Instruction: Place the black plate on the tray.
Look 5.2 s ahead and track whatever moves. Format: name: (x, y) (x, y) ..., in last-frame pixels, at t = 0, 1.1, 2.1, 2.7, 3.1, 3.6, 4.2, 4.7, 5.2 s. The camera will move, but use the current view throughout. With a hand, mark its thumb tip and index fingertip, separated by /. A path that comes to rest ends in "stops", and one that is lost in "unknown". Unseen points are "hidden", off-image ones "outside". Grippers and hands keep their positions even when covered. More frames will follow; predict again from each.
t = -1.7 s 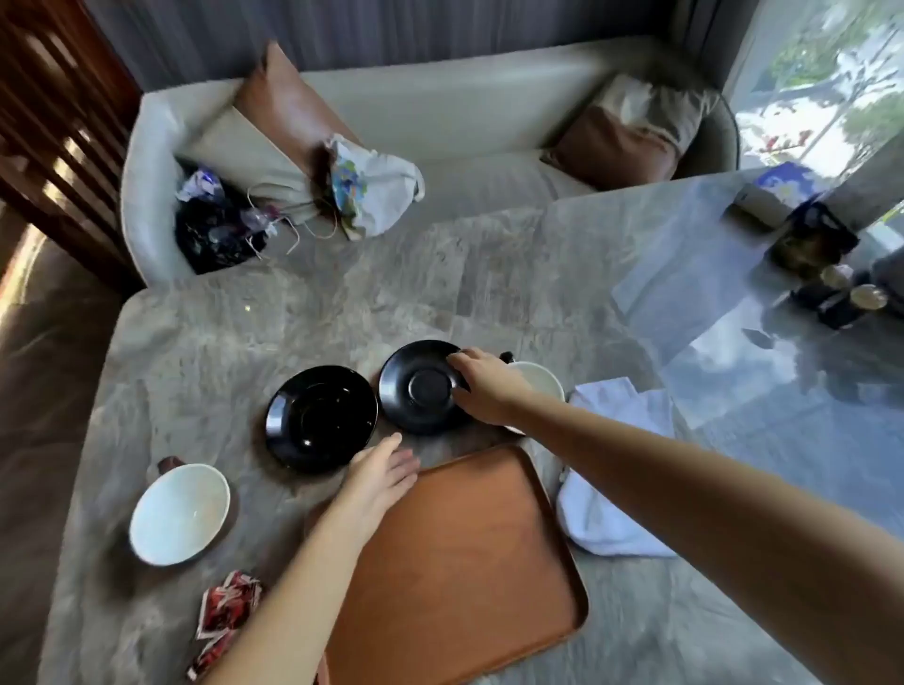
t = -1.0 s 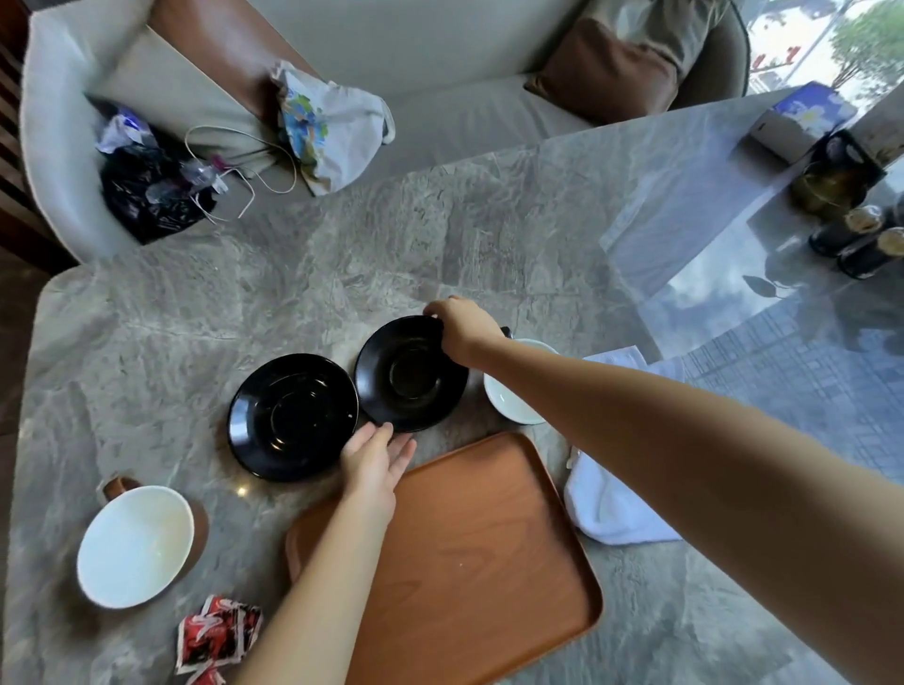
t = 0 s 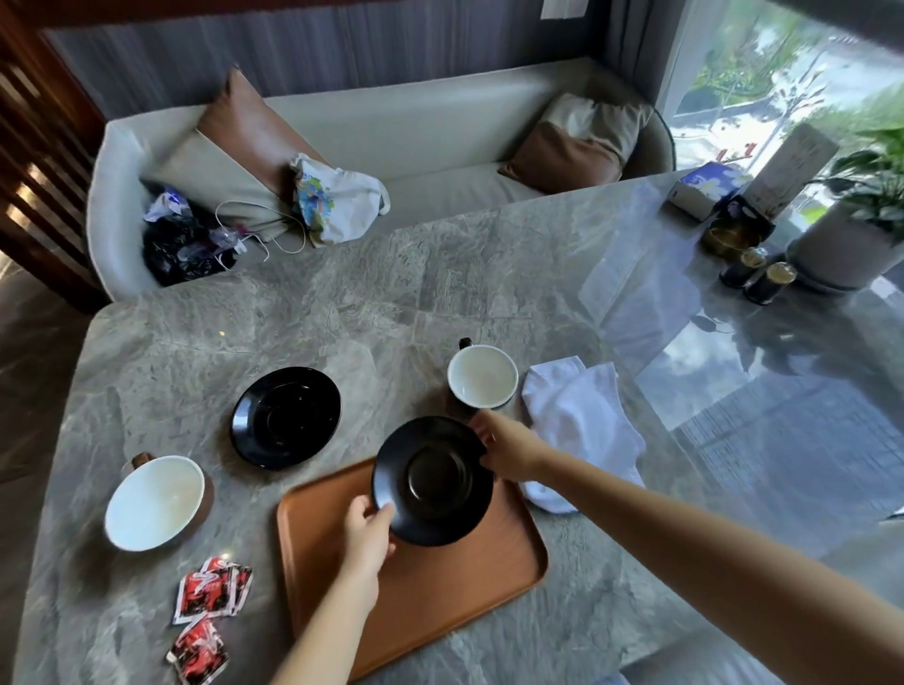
black saucer plate: (434, 480) (459, 473) (461, 475) (461, 483) stops
glossy black saucer plate: (285, 418) (285, 418) (285, 418) (285, 418) (285, 418) (301, 426) (326, 511) (336, 531) (335, 529)
left hand: (390, 501)/(380, 491) (413, 498)/(404, 479) (411, 494)/(405, 491) (265, 476)/(263, 470) (265, 456)/(249, 459) (278, 472)/(265, 461) (290, 554)/(267, 546) (301, 578)/(270, 548) (303, 570)/(291, 562)
right hand: (490, 456)/(476, 433) (513, 464)/(501, 445) (505, 456)/(502, 433) (396, 438)/(379, 412) (344, 422)/(333, 419) (348, 440)/(337, 424) (368, 474)/(354, 452) (382, 480)/(367, 464) (374, 480)/(359, 454)

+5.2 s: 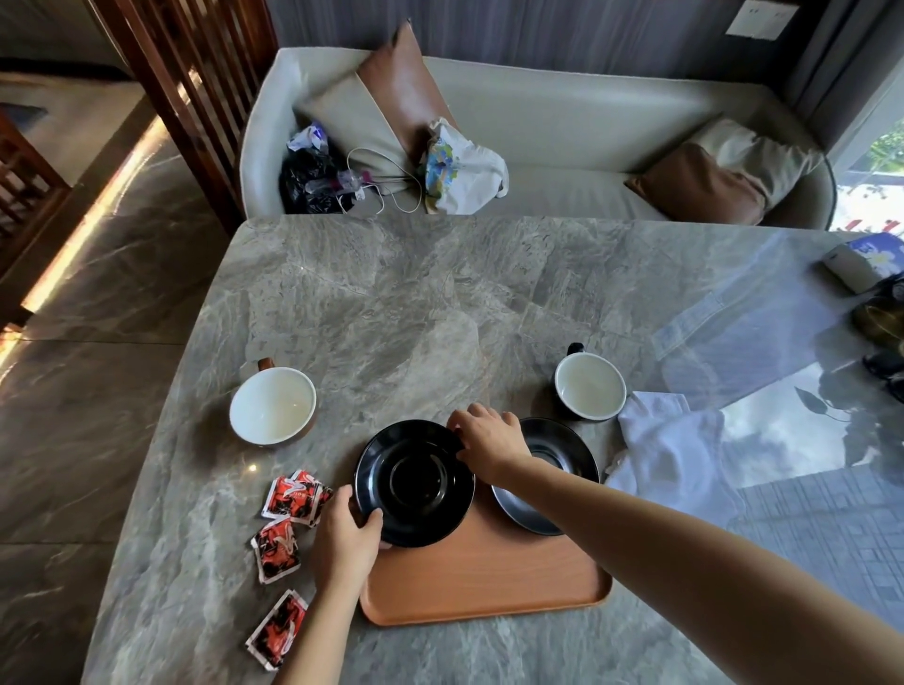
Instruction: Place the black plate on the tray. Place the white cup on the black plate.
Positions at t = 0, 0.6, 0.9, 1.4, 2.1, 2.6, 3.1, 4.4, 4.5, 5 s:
white cup with black handle: (589, 386) (589, 386) (589, 386) (589, 386) (586, 382) (559, 444) (550, 465) stops
left hand: (379, 510)/(370, 499) (375, 504)/(355, 495) (410, 488)/(382, 456) (579, 417)/(562, 391) (564, 392)/(548, 378) (541, 457)/(520, 431) (530, 483)/(510, 458) (532, 478)/(505, 461) (532, 477)/(505, 461) (533, 464)/(502, 447)
right hand: (459, 451)/(450, 422) (451, 446)/(452, 421) (496, 437)/(484, 417) (617, 396)/(623, 383) (614, 395)/(606, 385) (587, 453)/(581, 440) (581, 477)/(574, 460) (579, 467)/(573, 466) (579, 469)/(574, 467) (583, 456)/(587, 434)

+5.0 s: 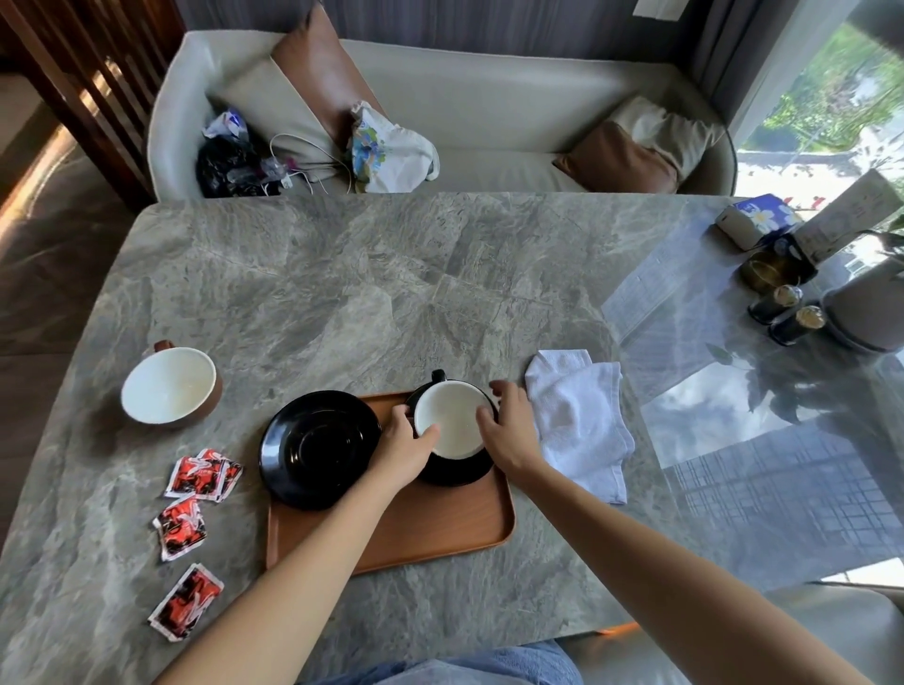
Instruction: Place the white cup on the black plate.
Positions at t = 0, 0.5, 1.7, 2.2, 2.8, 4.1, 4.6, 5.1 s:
white cup with brown outside: (171, 386) (171, 386) (242, 388) (309, 429) (321, 435) stops
left hand: (436, 420)/(410, 409) (246, 396)/(241, 388) (218, 410)/(201, 398) (286, 449)/(270, 433) (298, 454)/(288, 440) (289, 445)/(282, 434) (347, 398)/(318, 351) (538, 402)/(508, 346)
right hand: (481, 408)/(488, 389) (303, 392)/(297, 370) (281, 387)/(285, 371) (341, 430)/(346, 413) (356, 441)/(351, 421) (342, 431)/(349, 415) (368, 420)/(371, 376) (547, 423)/(549, 377)

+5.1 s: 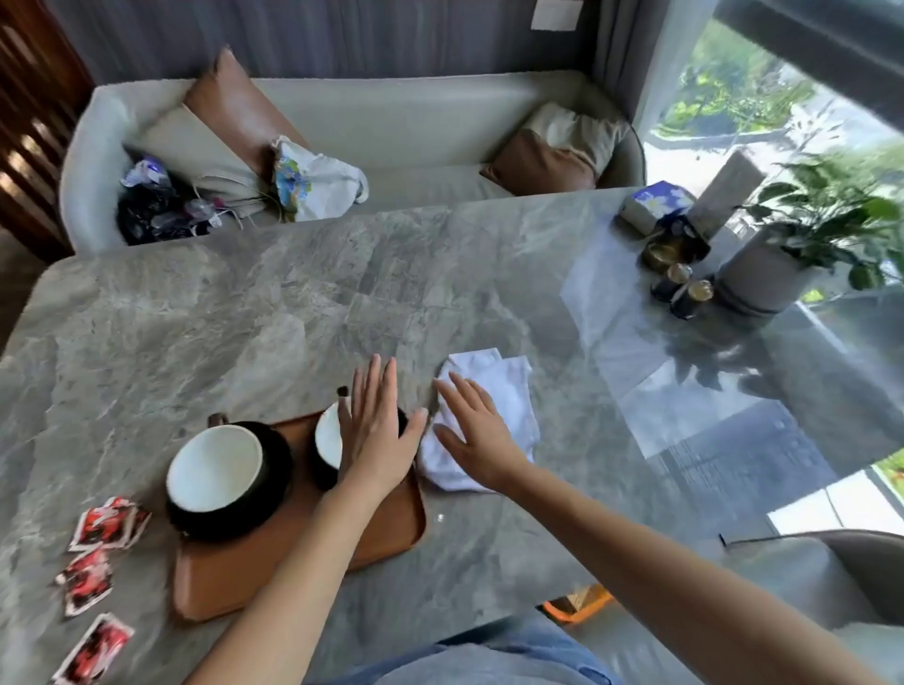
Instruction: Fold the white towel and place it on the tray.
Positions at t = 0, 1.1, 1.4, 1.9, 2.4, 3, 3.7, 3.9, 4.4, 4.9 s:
white towel: (487, 417) (510, 462) (520, 442) (523, 383) (541, 262) (550, 450) (553, 429) (548, 435) stops
left hand: (420, 405)/(387, 356) (489, 425)/(479, 369) (494, 418)/(476, 414) (476, 351)/(476, 349) (434, 224)/(450, 216) (474, 494)/(483, 495) (467, 388)/(471, 388) (465, 391)/(465, 393) (457, 387)/(453, 394) (523, 438)/(510, 408)
right hand: (437, 423)/(438, 380) (525, 418)/(504, 422) (549, 411)/(529, 404) (587, 331)/(594, 343) (660, 195)/(656, 198) (630, 432)/(629, 447) (638, 378)/(637, 391) (631, 390)/(625, 398) (628, 388)/(624, 386) (546, 440)/(537, 404)

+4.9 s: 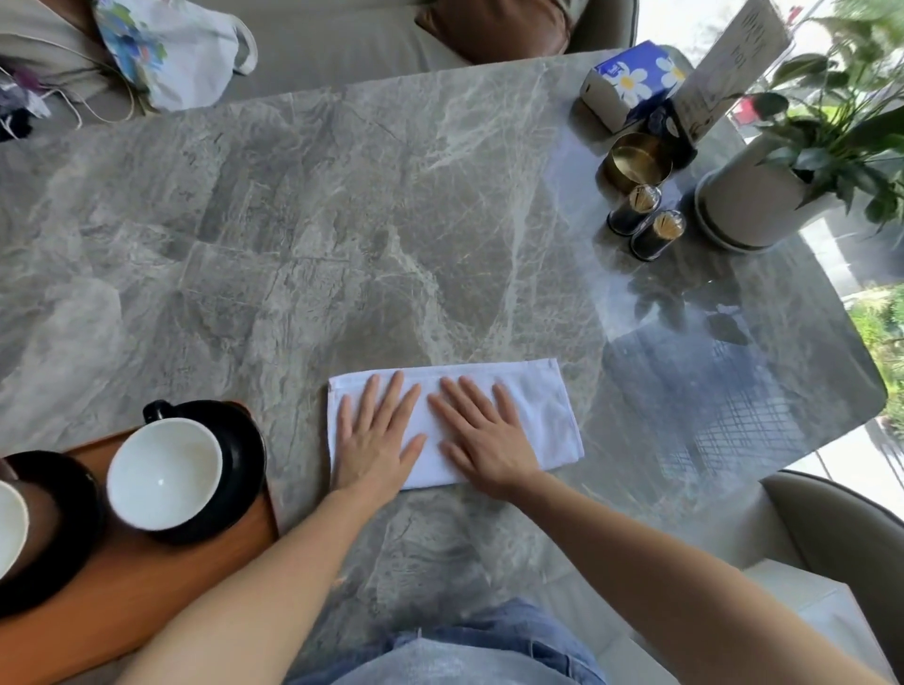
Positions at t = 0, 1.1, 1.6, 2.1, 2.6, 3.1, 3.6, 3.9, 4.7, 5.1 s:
white towel: (452, 422) (436, 420) (419, 445) (417, 446) (414, 442) (412, 437) (415, 466) (414, 456) (411, 423) (409, 421)
left hand: (419, 439)/(408, 395) (406, 493)/(389, 452) (389, 459)/(403, 418) (401, 615)/(399, 578) (407, 609)/(409, 557) (386, 548)/(396, 528) (384, 505)/(376, 531) (369, 473)/(360, 500) (347, 374)/(353, 389) (344, 371)/(349, 385)
right hand: (446, 442)/(437, 395) (511, 407)/(507, 382) (475, 487)/(478, 475) (488, 553)/(471, 530) (488, 522)/(475, 511) (481, 515)/(468, 506) (483, 495)/(472, 479) (466, 453)/(458, 449) (445, 356)/(441, 357) (441, 353)/(439, 349)

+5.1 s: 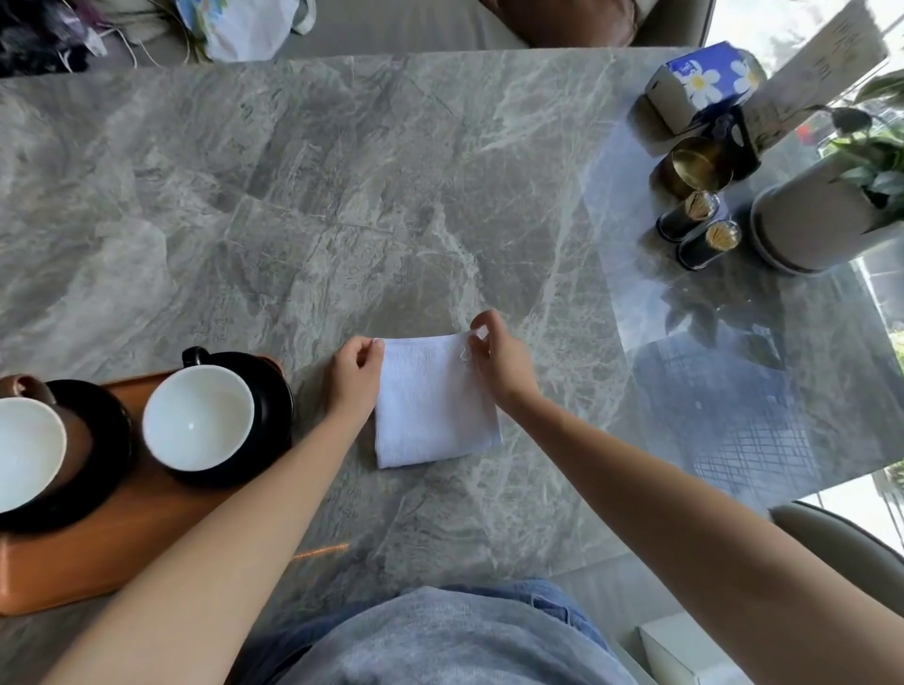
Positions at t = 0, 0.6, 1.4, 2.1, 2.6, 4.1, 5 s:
white towel: (435, 400) (428, 396) (428, 398) (432, 400) (431, 395) (452, 417) (453, 424)
left hand: (377, 341)/(381, 356) (428, 406)/(421, 364) (431, 408)/(421, 356) (409, 457)/(410, 418) (409, 468)/(404, 425) (401, 393)/(391, 405) (449, 448)/(450, 395)
right hand: (474, 337)/(472, 333) (425, 393)/(418, 350) (434, 395)/(440, 345) (460, 448)/(457, 416) (488, 437)/(476, 420) (500, 383)/(498, 387) (478, 414)/(476, 377)

